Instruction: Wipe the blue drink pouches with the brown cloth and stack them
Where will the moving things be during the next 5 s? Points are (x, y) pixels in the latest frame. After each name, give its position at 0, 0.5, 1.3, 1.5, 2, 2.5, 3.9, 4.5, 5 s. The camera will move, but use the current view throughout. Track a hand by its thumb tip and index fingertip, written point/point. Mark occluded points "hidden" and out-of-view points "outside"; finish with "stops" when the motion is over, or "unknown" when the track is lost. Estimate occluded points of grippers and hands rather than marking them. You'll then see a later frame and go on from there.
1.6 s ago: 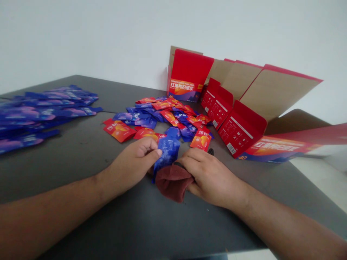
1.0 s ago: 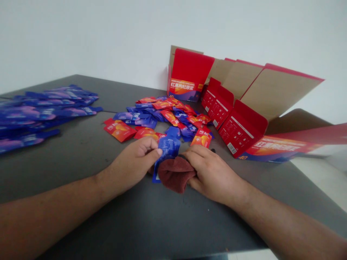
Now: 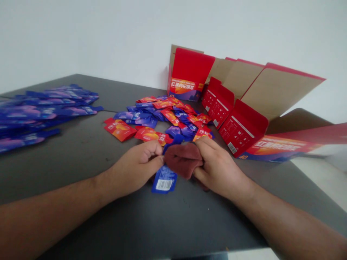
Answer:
brown cloth: (183, 160) (181, 168) (183, 160) (180, 170) (184, 158) (180, 168) (183, 162) (179, 171) (181, 166)
blue drink pouch: (166, 173) (164, 180) (166, 175) (162, 182) (166, 174) (163, 180) (165, 176) (162, 183) (163, 178)
right hand: (191, 164)/(187, 158) (191, 165)/(191, 163) (192, 164)/(190, 161) (190, 167)/(190, 164) (192, 164)/(191, 161) (191, 166)/(191, 163) (191, 166)/(190, 163) (190, 170)/(187, 167) (190, 170)/(187, 166)

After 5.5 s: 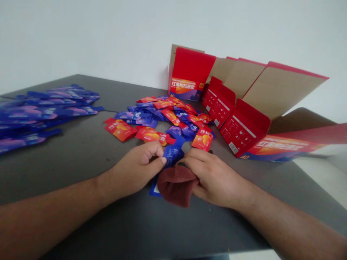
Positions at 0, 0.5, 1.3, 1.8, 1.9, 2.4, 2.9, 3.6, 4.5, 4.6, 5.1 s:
brown cloth: (177, 185) (175, 189) (176, 185) (174, 192) (173, 200) (182, 165) (181, 168) (184, 161) (181, 169) (184, 161) (179, 178)
blue drink pouch: (170, 159) (169, 157) (169, 154) (168, 155) (168, 156) (165, 177) (164, 180) (167, 175) (164, 180) (167, 174) (170, 155)
left hand: (165, 157)/(160, 164) (165, 156)/(158, 163) (163, 152)/(156, 160) (162, 151)/(155, 159) (163, 151)/(155, 160) (163, 158)/(158, 164) (165, 159)/(158, 166) (165, 159)/(159, 166) stops
right hand: (186, 177)/(179, 171) (182, 182)/(175, 174) (181, 182)/(175, 172) (181, 184)/(174, 175) (180, 186)/(173, 177) (189, 168)/(186, 163) (191, 166)/(191, 163) (193, 165)/(192, 161) (191, 167)/(191, 165) (192, 167)/(192, 164) (189, 174)/(184, 168)

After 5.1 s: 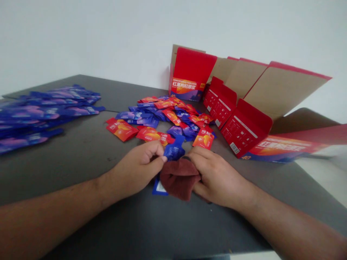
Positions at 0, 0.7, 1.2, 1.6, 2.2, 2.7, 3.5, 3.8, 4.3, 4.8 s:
brown cloth: (179, 178) (173, 202) (177, 187) (181, 174) (184, 165) (188, 160) (176, 188) (175, 190) (172, 198) (176, 185)
blue drink pouch: (171, 155) (169, 156) (169, 154) (169, 152) (165, 176) (168, 176) (170, 155) (169, 154) (169, 157) (169, 154)
left hand: (164, 156)/(159, 163) (163, 150)/(156, 159) (162, 149)/(156, 158) (163, 152)/(157, 160) (164, 157)/(158, 164) (167, 161)/(161, 168) (164, 152)/(157, 161) stops
right hand: (190, 174)/(185, 168) (180, 188)/(173, 178) (183, 182)/(176, 172) (188, 175)/(183, 168) (191, 168)/(188, 163) (195, 162)/(193, 156) (182, 184)/(176, 174) (180, 185)/(174, 174) (179, 185)/(173, 176) (181, 182)/(177, 173)

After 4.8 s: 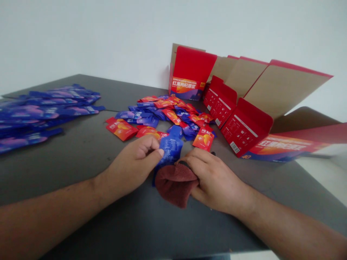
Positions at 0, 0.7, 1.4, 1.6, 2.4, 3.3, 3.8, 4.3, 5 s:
brown cloth: (176, 184) (172, 193) (182, 168) (187, 159) (189, 159) (177, 182) (183, 170) (200, 143) (194, 152)
blue drink pouch: (169, 153) (169, 155) (164, 176) (167, 171) (168, 175) (170, 154) (165, 183) (165, 160) (11, 57)
left hand: (163, 150)/(155, 158) (163, 151)/(157, 159) (161, 155)/(158, 162) (164, 157)/(159, 164) (165, 160)/(160, 167) (163, 152)/(156, 160) (166, 161)/(159, 167) (160, 150)/(152, 155) outside
right hand: (181, 182)/(177, 173) (179, 186)/(172, 175) (192, 168)/(191, 166) (193, 164)/(192, 161) (194, 162)/(193, 158) (184, 180)/(180, 173) (192, 170)/(190, 166) (194, 146)/(194, 135) (193, 152)/(189, 142)

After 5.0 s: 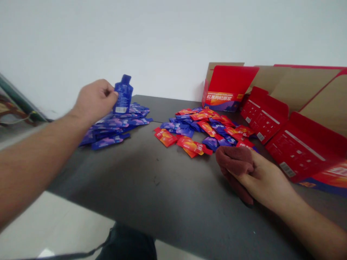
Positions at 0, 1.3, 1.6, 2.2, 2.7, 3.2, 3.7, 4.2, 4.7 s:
brown cloth: (235, 165) (229, 173) (228, 173) (226, 174) (225, 185) (225, 178) (232, 164) (234, 162) (214, 200)
blue drink pouch: (172, 126) (172, 126) (172, 126) (180, 118) (203, 156) (206, 162) (220, 169) (217, 172) (212, 171)
left hand: (115, 93)/(113, 95) (148, 122)/(149, 122) (172, 127)/(177, 121) (178, 127)/(180, 113) (210, 164)/(204, 145) (205, 154)/(204, 154) (218, 154)/(211, 157) (211, 159)/(205, 165) (211, 162)/(206, 167)
right hand: (233, 165)/(229, 155) (231, 176)/(229, 171) (233, 177)/(234, 174) (235, 180)/(235, 177) (233, 188)/(234, 188) (234, 184)/(235, 182) (239, 172)/(232, 161) (237, 169)/(236, 162) (224, 188)/(216, 180)

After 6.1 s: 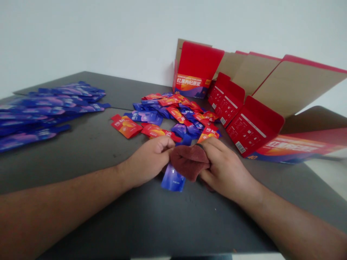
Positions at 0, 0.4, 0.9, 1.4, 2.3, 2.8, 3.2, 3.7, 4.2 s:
brown cloth: (189, 161) (190, 158) (186, 168) (180, 187) (180, 193) (183, 179) (183, 180) (186, 170) (188, 165)
blue drink pouch: (175, 173) (176, 171) (172, 177) (176, 159) (176, 161) (178, 157) (177, 157) (170, 177) (172, 174)
right hand: (194, 167)/(189, 159) (197, 163)/(193, 158) (195, 169)/(191, 163) (191, 177)/(183, 169) (190, 178)/(182, 171) (193, 174)/(186, 168) (193, 174)/(186, 167) (195, 171)/(191, 166) (197, 167)/(194, 164)

